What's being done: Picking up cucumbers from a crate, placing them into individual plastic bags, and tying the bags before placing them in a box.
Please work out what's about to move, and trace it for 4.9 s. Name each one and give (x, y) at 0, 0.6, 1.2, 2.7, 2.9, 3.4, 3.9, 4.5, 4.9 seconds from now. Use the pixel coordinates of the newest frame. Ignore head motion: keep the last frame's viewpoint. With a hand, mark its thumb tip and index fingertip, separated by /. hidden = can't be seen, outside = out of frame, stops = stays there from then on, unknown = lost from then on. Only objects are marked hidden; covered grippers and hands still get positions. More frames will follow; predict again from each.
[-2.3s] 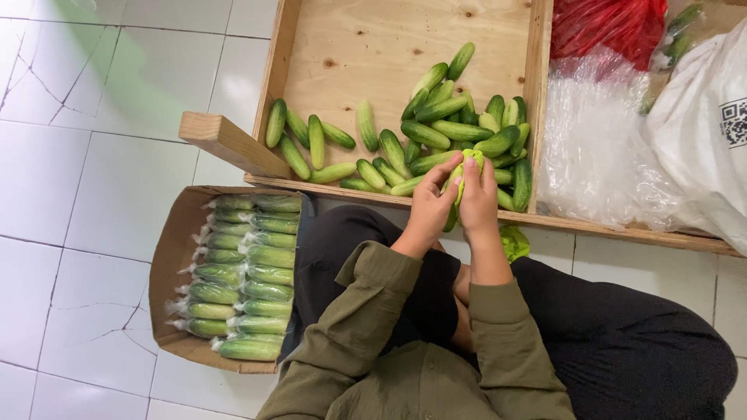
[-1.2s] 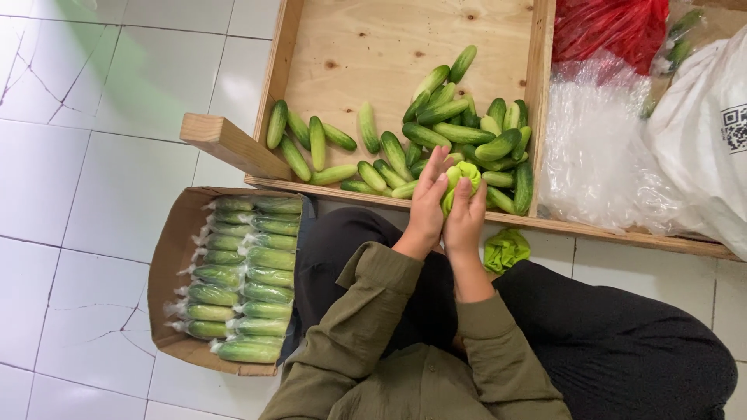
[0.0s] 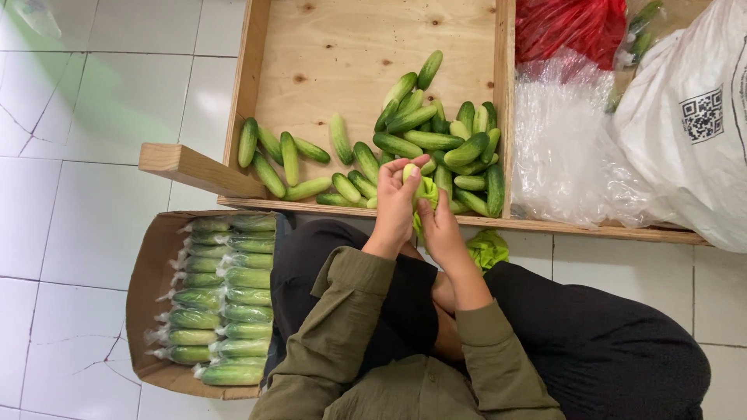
pale green cucumber: (413, 184) (426, 202) (513, 277) (569, 267) (570, 267) (522, 275) (488, 248) (497, 239) (478, 230)
lime green cloth: (426, 196) (441, 206) stops
clear plastic bag: hidden hidden hidden (565, 222) (574, 264) (480, 259) (415, 217) (420, 215) (420, 227)
left hand: (417, 169)/(406, 160) (421, 176)/(417, 167) (507, 210)/(512, 203) (527, 231)/(551, 228) (535, 292)/(557, 294) (462, 274)/(452, 235) (414, 226)/(400, 223) (402, 224)/(400, 223) (401, 235)/(399, 227)
right hand: (420, 197)/(423, 189) (468, 193)/(458, 185) (501, 288)/(506, 280) (571, 259)/(550, 260) (587, 260)/(557, 259) (488, 286)/(498, 274) (461, 253)/(474, 240) (497, 266)/(533, 243) (482, 239)/(497, 222)

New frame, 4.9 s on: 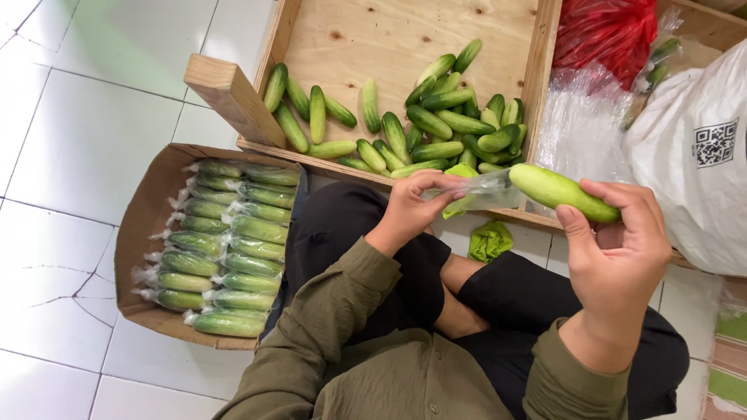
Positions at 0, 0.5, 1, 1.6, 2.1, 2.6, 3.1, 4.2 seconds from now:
pale green cucumber: (563, 192) (544, 184) (500, 195) (448, 205) (451, 212) (449, 200) (415, 191) (453, 204)
clear plastic bag: (484, 190) (484, 198) (480, 205) (463, 215) (463, 222) (479, 163) (412, 132) (486, 173)
left hand: (463, 196)/(462, 187) (464, 201)/(472, 198) (464, 216)/(470, 190) (459, 222)/(463, 190) (461, 228)/(460, 210) (468, 217)/(463, 209) (432, 174)/(431, 172) (472, 222)/(465, 221)
right hand: (565, 201)/(586, 186) (553, 184)/(569, 167) (511, 195)/(523, 179) (463, 214)/(479, 177) (469, 215)/(474, 225) (548, 185)/(581, 153) (459, 213)/(462, 204) (507, 187)/(512, 180)

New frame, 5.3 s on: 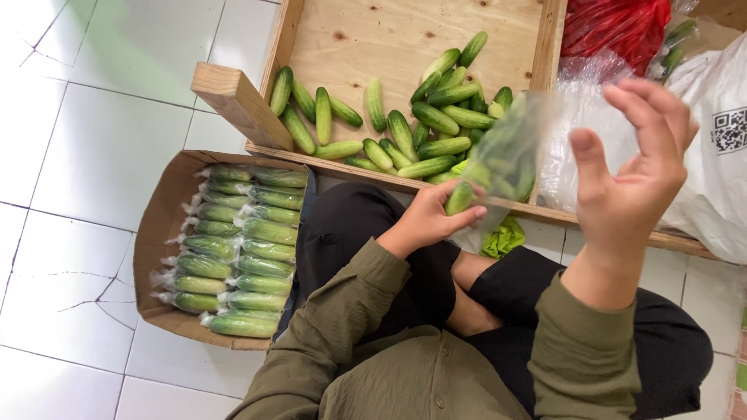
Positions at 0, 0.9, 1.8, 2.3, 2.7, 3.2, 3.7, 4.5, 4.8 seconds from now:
pale green cucumber: (462, 196) (436, 202) (425, 199) (450, 192) (440, 207) (433, 221) (439, 253) (431, 274) (425, 280)
clear plastic bag: (500, 157) (426, 145) (400, 140) (441, 133) (430, 147) (422, 162) (463, 203) (483, 225) (482, 240)
left hand: (484, 213)/(482, 197) (440, 182)/(458, 159) (407, 151)/(423, 155) (440, 171)/(448, 140) (446, 174)/(458, 158) (438, 171)/(451, 181) (470, 207)/(463, 234) (479, 232)/(458, 261) (480, 246)/(452, 269)
right hand: (575, 128)/(601, 94) (482, 211)/(474, 197) (410, 234)/(423, 214) (463, 218)/(469, 201) (453, 227)/(456, 210) (446, 238)/(444, 219) (482, 232)/(468, 184) (589, 195)/(529, 143) (486, 263)/(471, 228)

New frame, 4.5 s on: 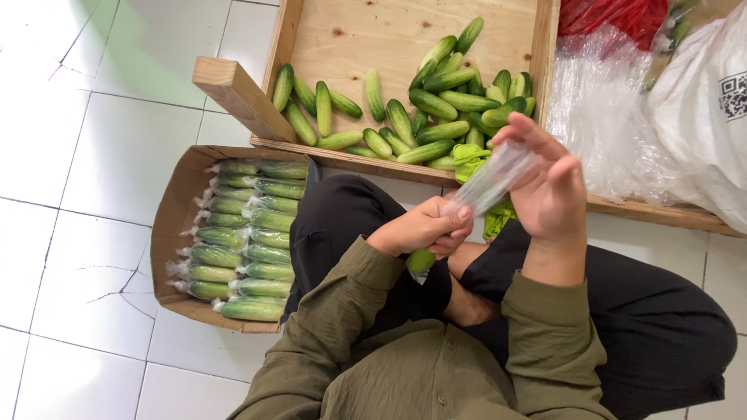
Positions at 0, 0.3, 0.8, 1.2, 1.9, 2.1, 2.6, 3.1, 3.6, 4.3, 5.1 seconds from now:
pale green cucumber: (425, 253) (419, 259) (429, 256) (438, 249) (466, 242) (473, 240) (489, 236) (445, 184) (445, 184) hidden hidden
clear plastic bag: (473, 201) (471, 215) (479, 218) (489, 228) (512, 208) (511, 205) (490, 233) (441, 181) (440, 176) (458, 186) (455, 195)
left hand: (470, 209)/(452, 240) (471, 223)/(445, 247) (471, 218)/(457, 243) (481, 241)/(486, 242) (491, 216)/(491, 205) (491, 214)/(486, 205) (472, 189)/(468, 191) (430, 160)/(423, 162) (440, 167)/(435, 165) (464, 190)/(459, 184) (456, 201)/(454, 192)
right hand: (572, 162)/(513, 117) (473, 235)/(457, 202) (500, 203)/(500, 204) (528, 219)/(515, 220) (548, 213)/(560, 205) (547, 203)/(560, 196) (474, 189)/(474, 183) (425, 194)/(429, 188) (434, 197)/(440, 194) (464, 185)/(469, 188) (461, 195)/(455, 180)

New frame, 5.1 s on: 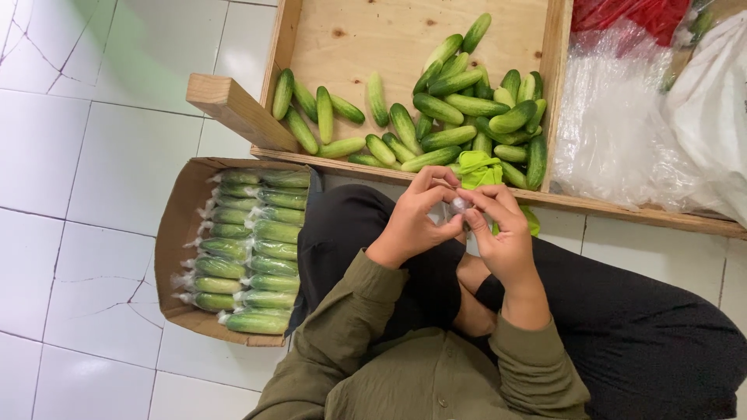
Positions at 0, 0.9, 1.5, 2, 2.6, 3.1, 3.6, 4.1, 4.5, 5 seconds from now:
pale green cucumber: hidden hidden (448, 245) (473, 223) (481, 232) (477, 230) (478, 230) (464, 227) (450, 181) (294, 223)
clear plastic bag: (459, 208) (456, 208) (459, 227) (483, 217) (498, 223) (494, 222) (494, 221) (472, 210) (444, 158) (278, 213)
left hand: (460, 213)/(458, 204) (456, 201)/(457, 195) (470, 215)/(473, 201) (496, 240)/(486, 220) (495, 245)/(478, 242) (491, 241)/(471, 244) (492, 242)/(470, 244) (448, 203)/(494, 211) (415, 183)/(437, 151) (226, 229)/(236, 215)
right hand: (465, 208)/(459, 192) (458, 209)/(462, 208) (473, 209)/(470, 206) (515, 192)/(507, 197) (556, 188)/(547, 193) (544, 188)/(536, 196) (545, 189)/(537, 195) (541, 180)/(539, 151) (454, 193)/(450, 164) (278, 249)/(273, 221)

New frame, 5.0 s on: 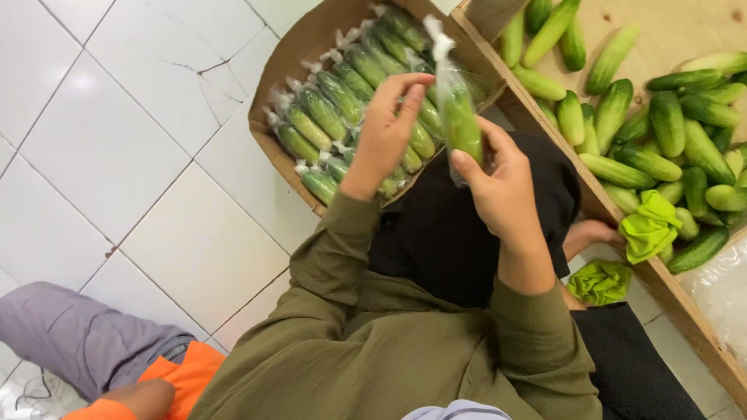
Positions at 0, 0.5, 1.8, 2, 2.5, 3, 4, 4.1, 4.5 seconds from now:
pale green cucumber: (461, 126) (389, 134) (395, 115) stops
lime green cloth: (649, 226) (649, 226) (649, 226) (649, 226) (648, 217) (644, 218) (669, 235) (668, 232) (649, 245)
clear plastic bag: (454, 103) (381, 126) (390, 108) stops
green cucumber: (571, 119) (571, 119) (571, 119) (571, 119) (553, 115) (539, 113) (639, 187) (637, 202) (654, 221)
left hand: (421, 86)/(435, 75) (350, 119)/(350, 115) (462, 106)/(459, 79) (517, 120)/(523, 91) (644, 149)/(645, 132) (564, 129)/(553, 99) (690, 150)/(679, 155) (681, 162)/(668, 180) (704, 191)/(672, 212)
right hand: (453, 150)/(468, 115) (389, 158)/(399, 130) (471, 76)/(468, 64) (571, 122)/(568, 110) (634, 234)/(668, 232) (626, 234)/(653, 233) (685, 254)/(670, 240) (673, 257)/(663, 238) (665, 244)/(641, 253)

